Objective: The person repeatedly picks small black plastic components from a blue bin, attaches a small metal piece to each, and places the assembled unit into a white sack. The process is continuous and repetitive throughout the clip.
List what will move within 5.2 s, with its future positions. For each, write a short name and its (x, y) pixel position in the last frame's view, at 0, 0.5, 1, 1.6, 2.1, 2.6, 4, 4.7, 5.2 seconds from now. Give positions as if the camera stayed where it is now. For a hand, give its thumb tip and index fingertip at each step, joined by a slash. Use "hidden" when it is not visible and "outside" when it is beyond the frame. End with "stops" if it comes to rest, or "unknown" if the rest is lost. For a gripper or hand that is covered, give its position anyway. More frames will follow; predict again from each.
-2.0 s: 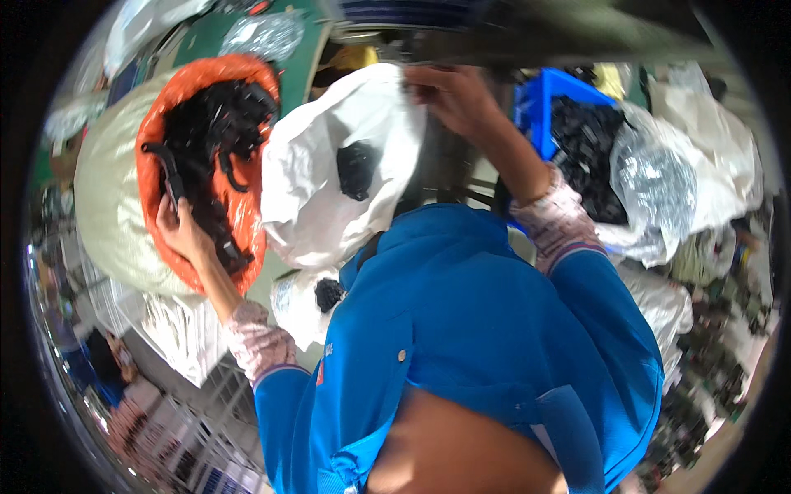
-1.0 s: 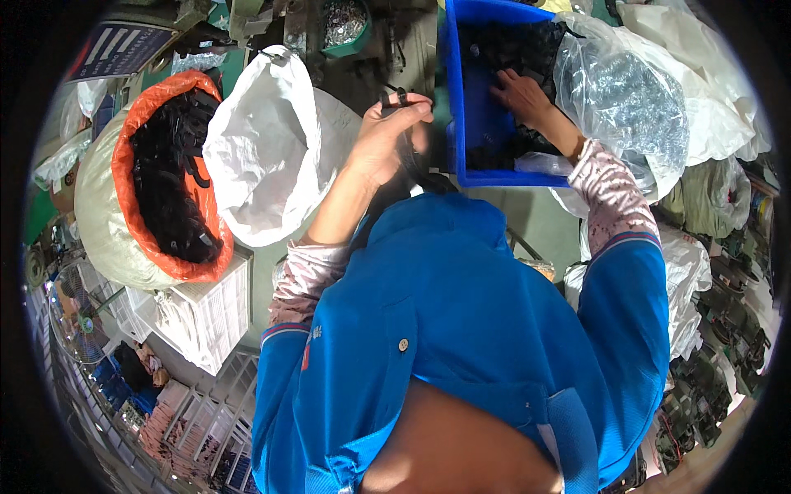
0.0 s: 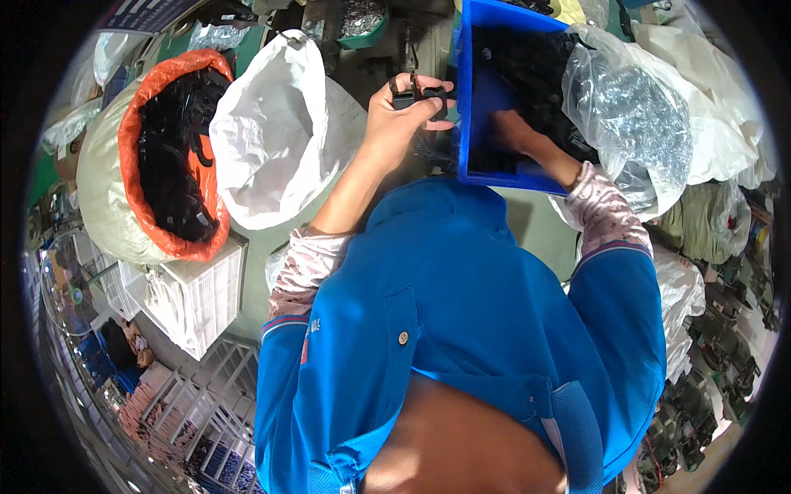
curved black plastic lever: (405, 96) (459, 94) (478, 103) (429, 100) (353, 101) (343, 98) (373, 132) (378, 130) (393, 89)
small black plastic slider: (435, 96) (470, 91) (460, 93) (446, 98) (391, 96) (390, 79) (395, 77) (395, 88) (390, 72)
small metal spring: hidden (494, 96) (521, 88) (454, 95) (379, 81) (375, 81) (389, 93) hidden hidden
left hand: (439, 101)/(437, 84) (488, 105)/(478, 94) (497, 121)/(486, 106) (460, 114)/(447, 101) (385, 89)/(373, 82) (368, 88)/(357, 96) (390, 121)/(392, 100) (393, 117)/(393, 102) (403, 99)/(383, 96)
right hand: (494, 132)/(491, 125) (507, 94)/(496, 92) (531, 95)/(529, 83) (463, 102)/(449, 93) (409, 98)/(400, 90) (405, 81)/(395, 71) (401, 59)/(395, 54) (399, 78)/(397, 74) (415, 79)/(399, 76)

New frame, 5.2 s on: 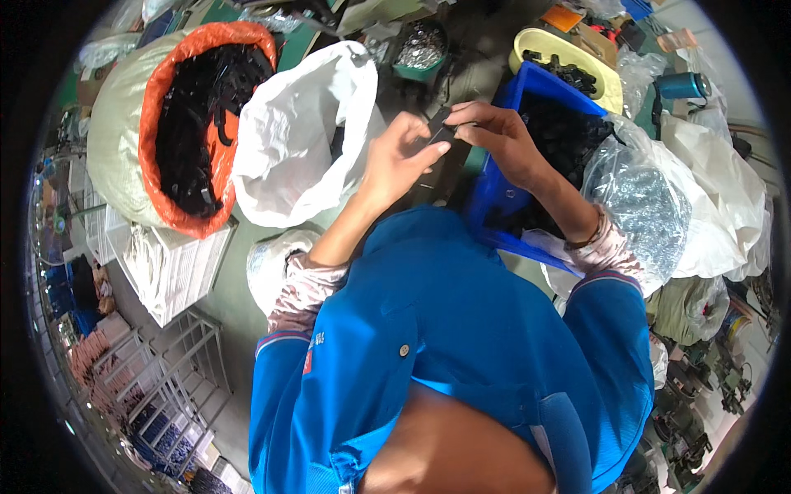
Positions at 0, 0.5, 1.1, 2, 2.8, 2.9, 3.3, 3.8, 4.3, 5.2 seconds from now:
curved black plastic lever: (439, 136) (395, 154) (415, 101) (356, 103) (359, 68) (363, 68) (361, 65) (354, 66) (308, 120) hidden
small black plastic slider: (441, 119) (403, 145) (421, 87) (358, 90) (360, 55) (363, 57) (366, 58) (358, 57) hidden hidden
black plastic end piece: hidden hidden (485, 78) (412, 84) (408, 61) (413, 63) (423, 62) (407, 63) (333, 134) hidden
left hand: (444, 148)/(427, 138) (400, 156)/(385, 168) (417, 118)/(397, 124) (354, 113)/(330, 114) (341, 75)/(351, 48) (345, 76)/(357, 46) (335, 76)/(339, 58) (338, 78)/(339, 65) (280, 103)/(277, 94) (217, 119)/(217, 104)
right hand: (463, 134)/(449, 126) (519, 57)/(530, 58) (486, 81)/(476, 59) (394, 89)/(392, 72) (379, 66)/(379, 50) (383, 64)/(383, 52) (400, 65)/(401, 57) (440, 70)/(436, 57) (482, 57)/(481, 49) (378, 54)/(376, 53)

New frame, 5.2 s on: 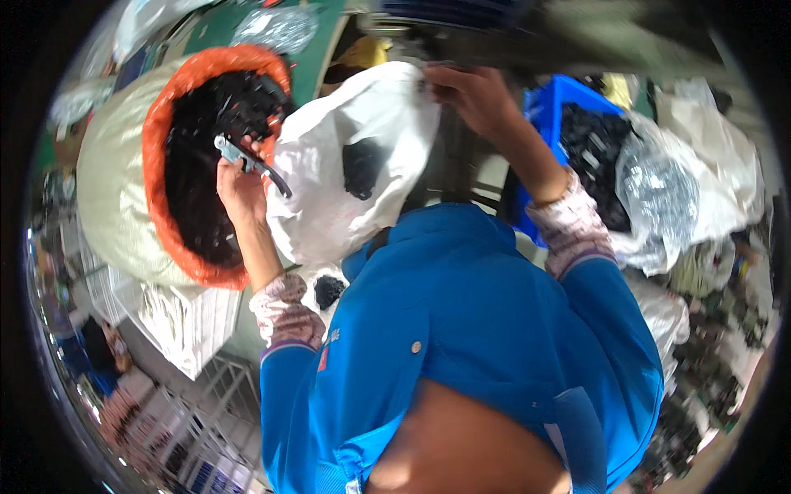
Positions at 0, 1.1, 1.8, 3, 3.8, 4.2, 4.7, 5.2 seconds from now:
curved black plastic lever: (251, 162) (517, 140) (526, 142) (467, 145) (451, 133) (460, 185) (483, 193) (488, 190)
small black plastic slider: hidden (585, 147) (543, 158) (497, 149) (505, 130) (522, 124) (513, 139) (512, 151)
small metal spring: hidden hidden hidden (490, 132) (491, 132) (508, 129) (503, 152) (507, 157)
left hand: (240, 159)/(236, 142) (535, 155)/(533, 150) (547, 155)/(538, 142) (500, 143)/(484, 127) (479, 134)/(476, 132) (485, 162)/(473, 141) (499, 178)/(501, 160) (505, 175)/(505, 162)
right hand: (430, 76)/(423, 74) (583, 155)/(590, 140) (550, 185)/(549, 170) (514, 149)/(502, 128) (521, 131)/(506, 122) (541, 118)/(525, 110) (529, 128)/(516, 120) (522, 140)/(510, 132)

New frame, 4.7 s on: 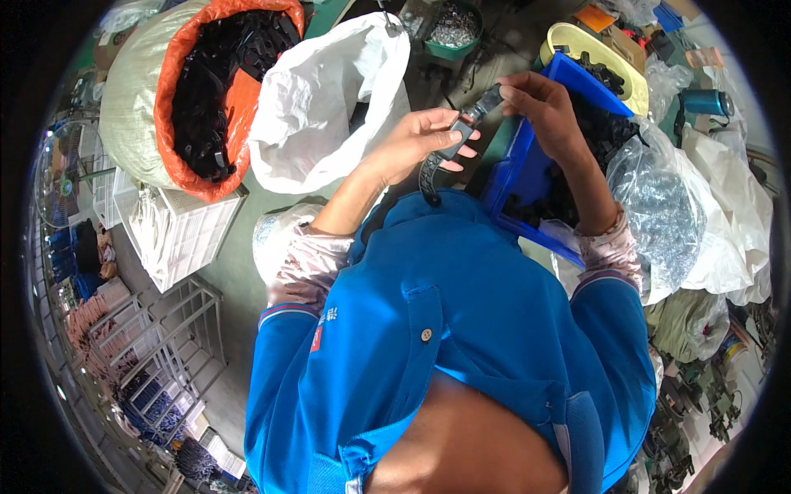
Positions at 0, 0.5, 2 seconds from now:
curved black plastic lever: (442, 148) (448, 147) (415, 99)
small black plastic slider: (488, 101) (484, 112) (428, 78)
left hand: (460, 134)/(472, 121) (467, 133)/(476, 124) (425, 100)/(411, 108)
right hand: (506, 92)/(497, 84) (496, 102)/(489, 95) (568, 29)/(556, 14)

